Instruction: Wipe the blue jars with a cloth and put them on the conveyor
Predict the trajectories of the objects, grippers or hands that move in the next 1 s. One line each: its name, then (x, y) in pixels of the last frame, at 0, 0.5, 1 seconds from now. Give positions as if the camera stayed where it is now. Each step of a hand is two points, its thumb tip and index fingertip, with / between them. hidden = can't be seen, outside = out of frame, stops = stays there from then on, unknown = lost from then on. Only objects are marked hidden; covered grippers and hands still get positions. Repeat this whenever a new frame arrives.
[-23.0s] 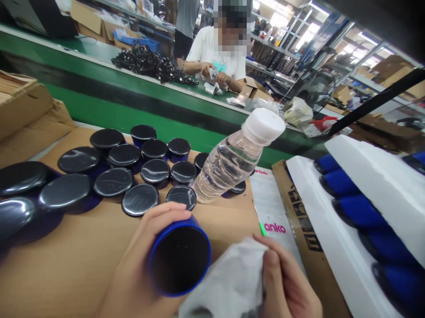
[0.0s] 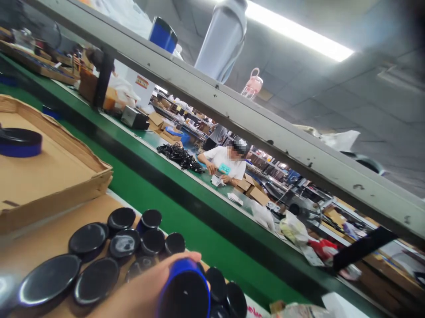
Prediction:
blue jar with black lid: (185, 290) (172, 276) outside
left hand: (168, 277)/(199, 258) (159, 261)/(186, 254) (185, 304)/(200, 294)

